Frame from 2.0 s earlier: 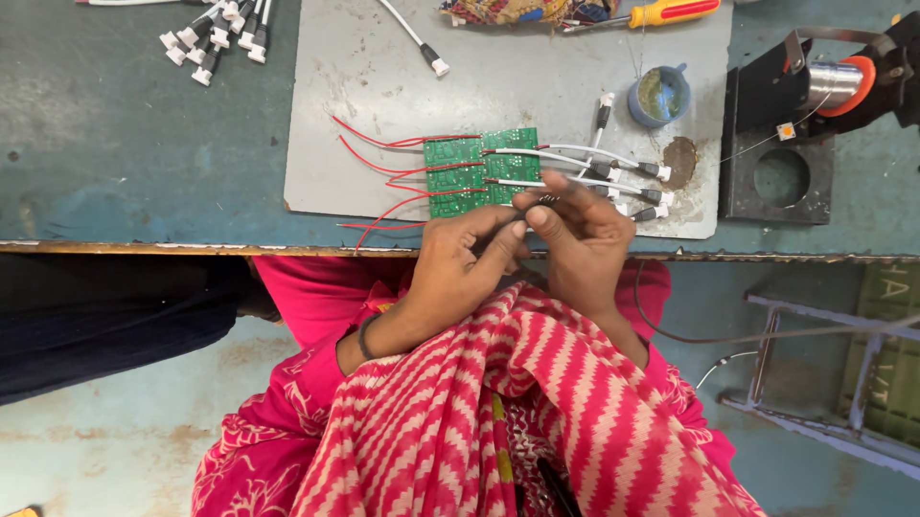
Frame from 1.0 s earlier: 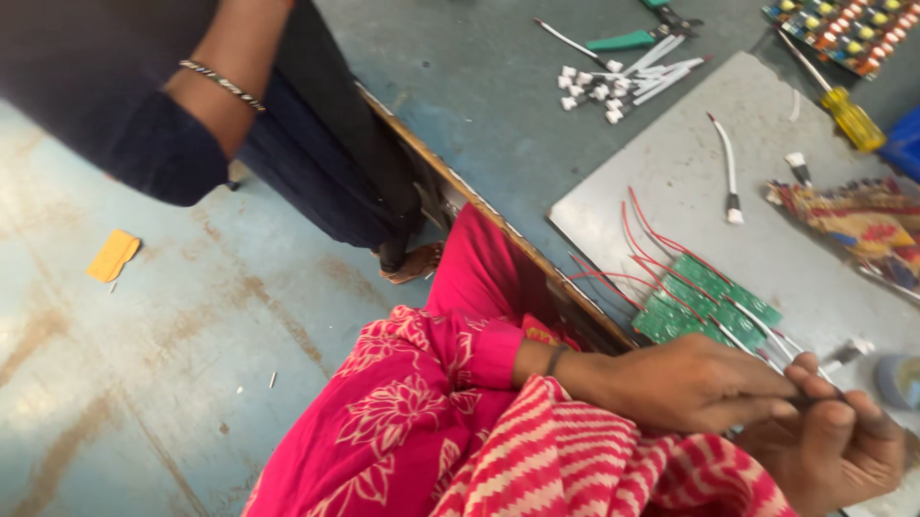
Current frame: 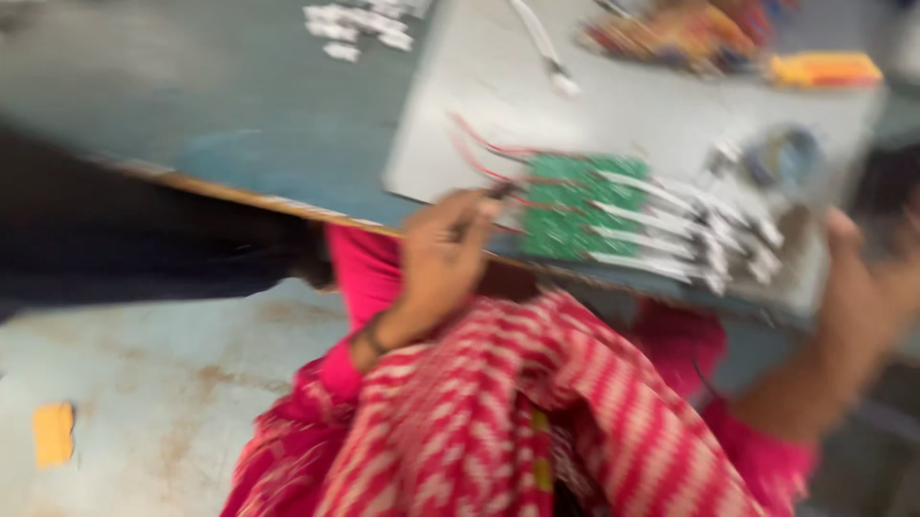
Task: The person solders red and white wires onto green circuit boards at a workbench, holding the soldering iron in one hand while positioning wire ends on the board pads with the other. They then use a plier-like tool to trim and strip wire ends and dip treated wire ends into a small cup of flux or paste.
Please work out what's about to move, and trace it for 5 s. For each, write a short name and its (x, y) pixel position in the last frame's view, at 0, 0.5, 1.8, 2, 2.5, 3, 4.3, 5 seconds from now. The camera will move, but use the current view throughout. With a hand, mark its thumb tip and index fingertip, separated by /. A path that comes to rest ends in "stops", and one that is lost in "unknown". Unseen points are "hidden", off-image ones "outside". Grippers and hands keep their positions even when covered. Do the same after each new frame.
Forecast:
small blue flux cup: (783, 158) (786, 157) (673, 226) (674, 228) (678, 233) (668, 239) stops
bunch of short black wires: (486, 205) (533, 207) (580, 236) (580, 235) (588, 240) stops
left hand: (491, 205)/(487, 208) (541, 209)/(543, 196) (582, 243)/(564, 253) (583, 243)/(569, 248) (598, 244)/(580, 254) (598, 245)/(564, 256) (596, 247)/(574, 260) (601, 250)/(579, 251)
right hand: (827, 220)/(911, 202) (737, 192)/(860, 115) (629, 247)/(758, 198) (628, 247)/(760, 202) (625, 253)/(779, 218) (623, 249)/(758, 249) (630, 248)/(780, 253) (625, 250)/(779, 258)

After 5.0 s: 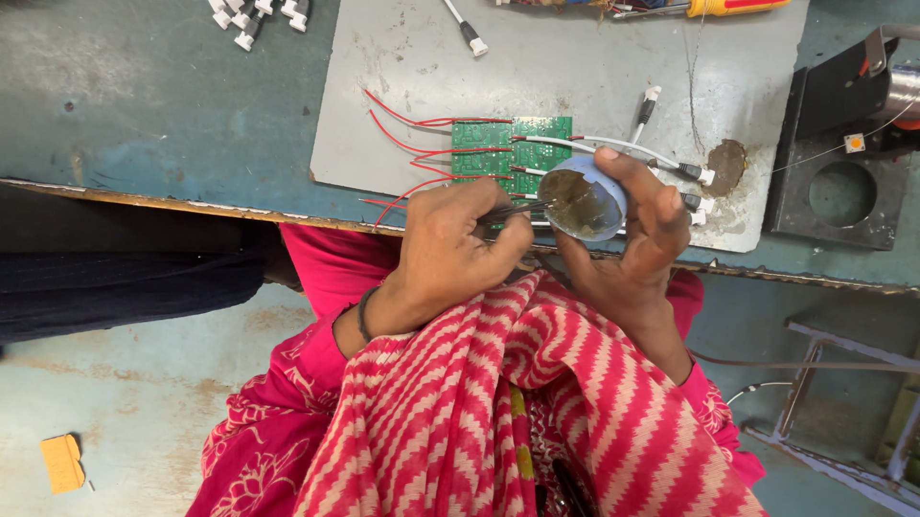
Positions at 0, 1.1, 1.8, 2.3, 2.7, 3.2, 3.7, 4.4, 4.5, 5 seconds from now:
small blue flux cup: (582, 198) (571, 205) (578, 206) (584, 206) (595, 202) (587, 208) (605, 200) (609, 197) (603, 199) (538, 226)
bunch of short black wires: (505, 214) (495, 213) (497, 212) (501, 210) (497, 207) (501, 206) (497, 212) (500, 195) stops
left hand: (519, 216)/(499, 219) (503, 218)/(487, 222) (504, 219)/(492, 222) (505, 218)/(494, 220) (502, 214)/(489, 222) (513, 215)/(495, 225) (509, 216)/(498, 220) (513, 202)/(506, 196) (513, 202)/(508, 193) (514, 201)/(516, 188)
right hand: (554, 212)/(675, 199) (543, 217)/(655, 205) (549, 214)/(655, 210) (555, 215)/(662, 208) (565, 216)/(697, 199) (554, 232)/(697, 183) (571, 225)/(725, 178) (571, 220)/(722, 182) (564, 228)/(682, 168) (520, 265)/(554, 185)

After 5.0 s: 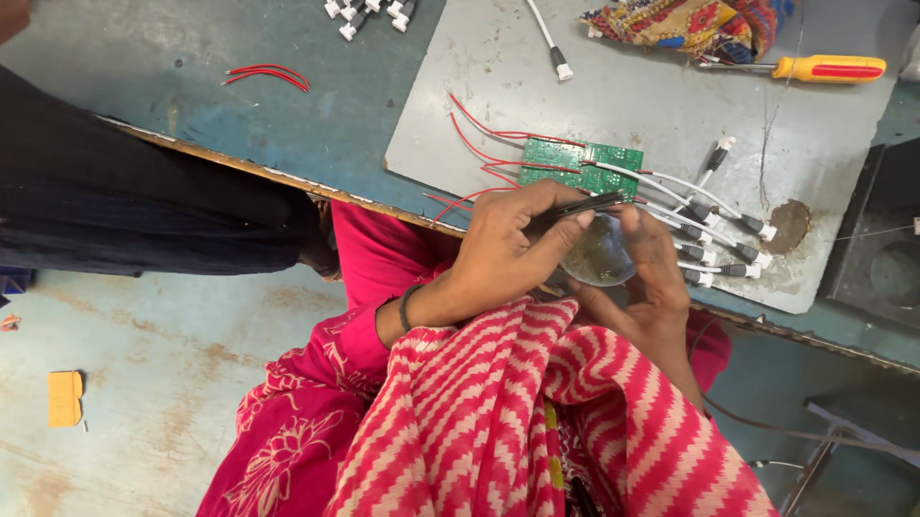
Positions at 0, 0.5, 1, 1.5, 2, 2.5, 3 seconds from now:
small blue flux cup: (598, 248) (598, 247) (582, 249) (570, 249) (621, 238) (618, 244) (614, 243)
bunch of short black wires: (575, 208) (569, 213) (566, 212) (551, 193) (551, 226) (557, 234) (557, 237)
left hand: (584, 219)/(587, 207) (579, 224)/(583, 212) (577, 220)/(580, 208) (561, 202)/(564, 207) (551, 235)/(540, 234) (563, 244)/(546, 243) (561, 247)/(547, 243)
right hand: (570, 284)/(626, 211) (571, 281)/(650, 194) (556, 287)/(623, 195) (547, 285)/(596, 197) (585, 266)/(722, 208) (583, 267)/(732, 238) (582, 266)/(723, 237)

